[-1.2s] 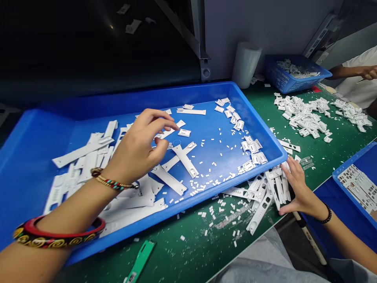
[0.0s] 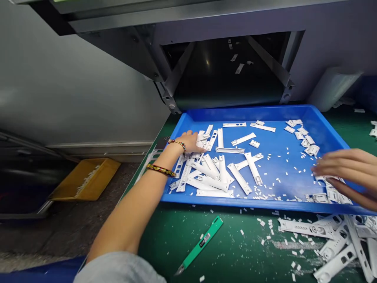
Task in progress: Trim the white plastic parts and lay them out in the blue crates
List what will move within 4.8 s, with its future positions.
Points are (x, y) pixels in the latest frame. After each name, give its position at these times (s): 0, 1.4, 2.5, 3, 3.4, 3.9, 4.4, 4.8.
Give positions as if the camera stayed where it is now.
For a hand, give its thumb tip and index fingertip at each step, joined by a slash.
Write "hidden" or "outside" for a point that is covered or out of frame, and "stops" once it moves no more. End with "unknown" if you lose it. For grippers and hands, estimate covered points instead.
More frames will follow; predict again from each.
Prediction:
bunch of white plastic strips: hidden (192, 177) (279, 155) (270, 165) (273, 163) (273, 164) (274, 161) (275, 160)
white plastic strip with cutouts: (178, 167) (178, 167) (178, 169) (212, 139) (256, 161) (262, 176) (276, 172) hidden
left hand: (206, 150)/(199, 137) (201, 141)/(199, 141) (184, 158)/(187, 153) (216, 145)/(209, 137) (254, 158)/(252, 146) (254, 160)/(252, 150) (266, 157)/(260, 149) (230, 130)/(236, 126)

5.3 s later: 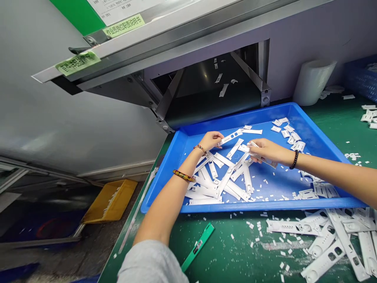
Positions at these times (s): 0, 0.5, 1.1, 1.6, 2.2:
bunch of white plastic strips: (257, 153) (253, 141) (278, 116) (274, 117) (262, 143)
white plastic strip with cutouts: (231, 137) (244, 142) hidden hidden hidden
plain white plastic strip: (252, 131) (253, 131) (253, 131) (263, 137) hidden
left hand: (222, 141)/(225, 141) (247, 144)/(243, 145) (244, 133)/(249, 128) (260, 133)/(258, 139) (236, 153)/(232, 148)
right hand: (248, 152)/(253, 155) (241, 149)/(249, 142) (273, 109)/(277, 109) (262, 121)/(271, 118) (255, 145)/(263, 142)

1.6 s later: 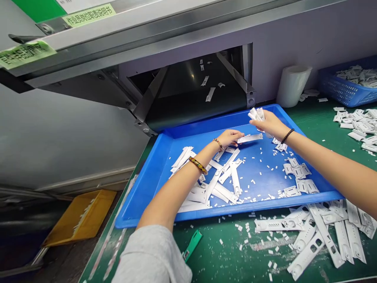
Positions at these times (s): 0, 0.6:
bunch of white plastic strips: (259, 119) (249, 145)
left hand: (247, 135)/(245, 140) (224, 155)/(220, 150)
right hand: (248, 123)/(257, 120) (243, 147)/(250, 143)

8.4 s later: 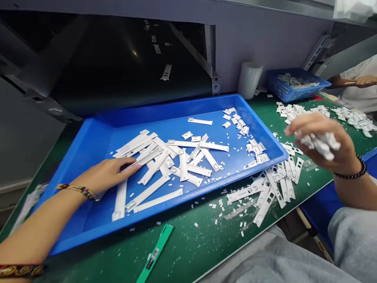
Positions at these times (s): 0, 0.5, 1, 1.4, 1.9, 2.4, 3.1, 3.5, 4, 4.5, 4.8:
bunch of white plastic strips: (317, 141) (294, 164) (314, 158) (261, 165) (222, 137) (196, 128) (203, 130) (204, 129) stops
right hand: (292, 144)/(289, 138) (286, 166)/(283, 165) (296, 160)/(293, 155) (254, 155)/(249, 152) (220, 128)/(210, 132) (201, 123)/(194, 122) (205, 125)/(207, 128) (207, 123)/(209, 127) (208, 128)/(212, 130) (205, 124)/(210, 129) (199, 126)/(201, 130)

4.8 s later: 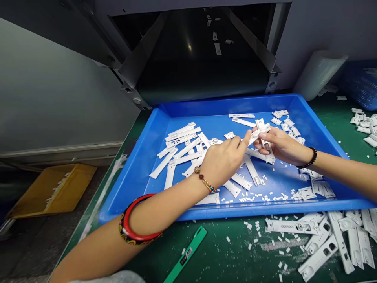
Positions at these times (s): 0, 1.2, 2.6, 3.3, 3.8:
bunch of white plastic strips: (259, 134) outside hidden hidden hidden
white plastic strip with two holes: (242, 116) (242, 116) (242, 116) (242, 116) (238, 131)
left hand: (239, 149)/(249, 132) (261, 154)/(252, 147) (273, 188)/(279, 179) (238, 129)/(242, 132) (235, 151)/(234, 146)
right hand: (257, 134)/(255, 137) outside (267, 179)/(272, 203) (248, 158)/(251, 165) (247, 134)/(244, 131)

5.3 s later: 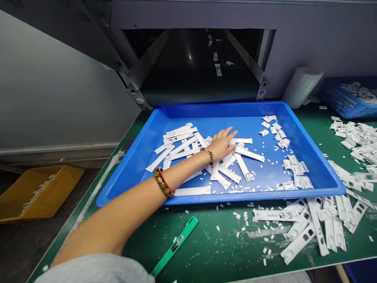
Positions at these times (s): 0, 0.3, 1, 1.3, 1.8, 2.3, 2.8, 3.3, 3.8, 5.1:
white plastic strip: (242, 141) (240, 140) (230, 131) (238, 135) (237, 137) hidden hidden hidden hidden hidden
small stack of white plastic strips: (250, 154) (250, 154) (253, 154) (248, 125) (250, 123) (244, 134) (245, 131) (245, 136) (243, 147) (243, 137)
white plastic strip: hidden hidden (227, 155) (227, 155) (227, 155) (228, 152) (236, 140) hidden hidden hidden
white plastic strip: (243, 167) (243, 167) (243, 167) (243, 167) (243, 167) (243, 167) (243, 167) (243, 167) (226, 130) hidden
left hand: (235, 145)/(237, 133) (234, 147)/(235, 140) (226, 140)/(222, 138) (238, 148)/(233, 146) (235, 146)/(232, 142) (229, 157)/(225, 153) (242, 145)/(238, 142) (232, 161)/(231, 158) (224, 136)/(224, 136) (234, 134)/(232, 132)

